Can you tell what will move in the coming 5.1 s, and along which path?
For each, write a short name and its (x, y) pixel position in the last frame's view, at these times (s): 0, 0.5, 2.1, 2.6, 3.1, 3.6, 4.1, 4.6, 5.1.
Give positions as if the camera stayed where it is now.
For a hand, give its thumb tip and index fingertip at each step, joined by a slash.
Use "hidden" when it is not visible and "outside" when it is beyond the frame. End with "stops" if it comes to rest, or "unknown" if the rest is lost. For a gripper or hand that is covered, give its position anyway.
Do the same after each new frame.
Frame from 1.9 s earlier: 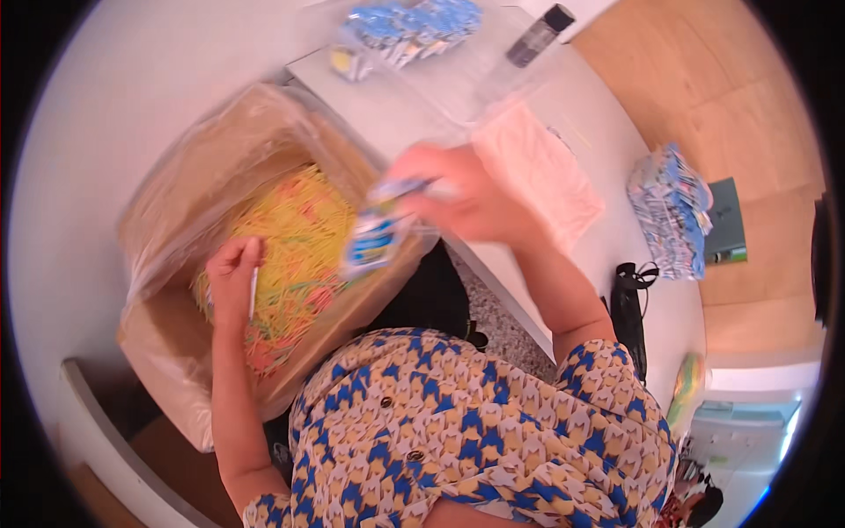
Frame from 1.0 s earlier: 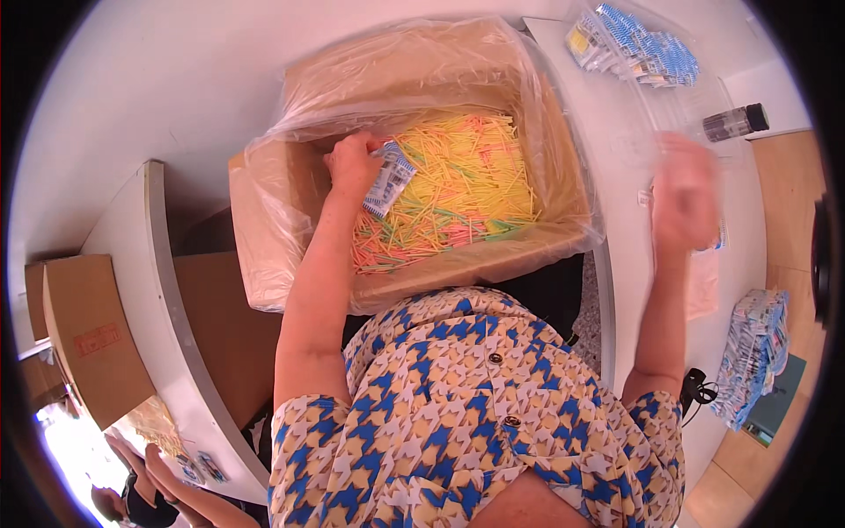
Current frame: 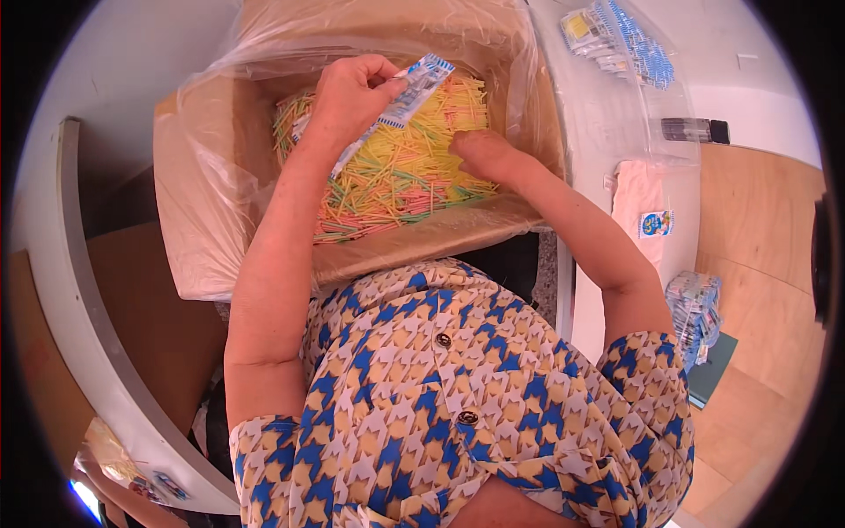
blue and white printed packet: (415, 90) (422, 99) (453, 190) (452, 180) (444, 161) (441, 153) (448, 147) (436, 163) (428, 167)
bunch of yellow sticks: hidden hidden (467, 128) (454, 121) (439, 108) (433, 97) (436, 90) (435, 108) (432, 116)
left hand: (401, 85)/(397, 81) (407, 93)/(403, 90) (443, 182)/(445, 176) (441, 165)/(445, 160) (435, 149)/(438, 145) (431, 141)/(436, 137) (437, 136)/(442, 131) (428, 149)/(432, 147) (423, 155)/(425, 153)
right hand: (465, 164)/(459, 155) (464, 168)/(455, 163) (464, 146)/(466, 146) (454, 112)/(442, 104) (489, 95)/(464, 95) (454, 98)/(437, 111) (469, 161)/(464, 157) (498, 164)/(495, 164) (500, 157)/(493, 158)

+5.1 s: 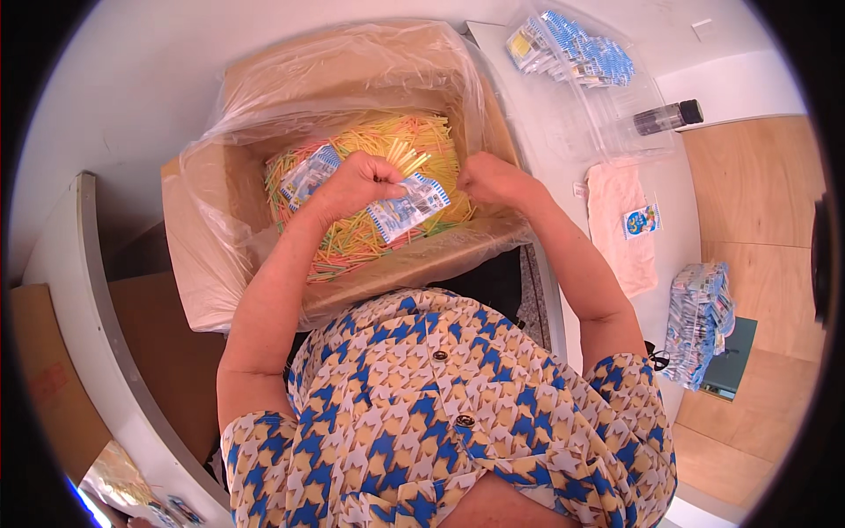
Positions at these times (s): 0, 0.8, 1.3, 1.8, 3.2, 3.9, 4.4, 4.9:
blue and white printed packet: (408, 206) (412, 208) (416, 214) (402, 235) (423, 207) (418, 194) (425, 197) (423, 189)
bunch of yellow sticks: (405, 158) (406, 158) (413, 157) (444, 164) (468, 154) (474, 171) (452, 160) (468, 162)
left hand: (401, 196)/(403, 194) (406, 199)/(408, 197) (410, 199)/(412, 193) (402, 221)/(400, 218) (411, 200)/(411, 199) (410, 187)/(407, 185) stops
right hand: (475, 188)/(468, 190) (430, 172)/(423, 169) (390, 159)/(413, 155) (431, 155)/(440, 158) (442, 158)/(456, 163) (452, 146)/(470, 155) (434, 137)/(449, 146) (451, 138)/(468, 148)

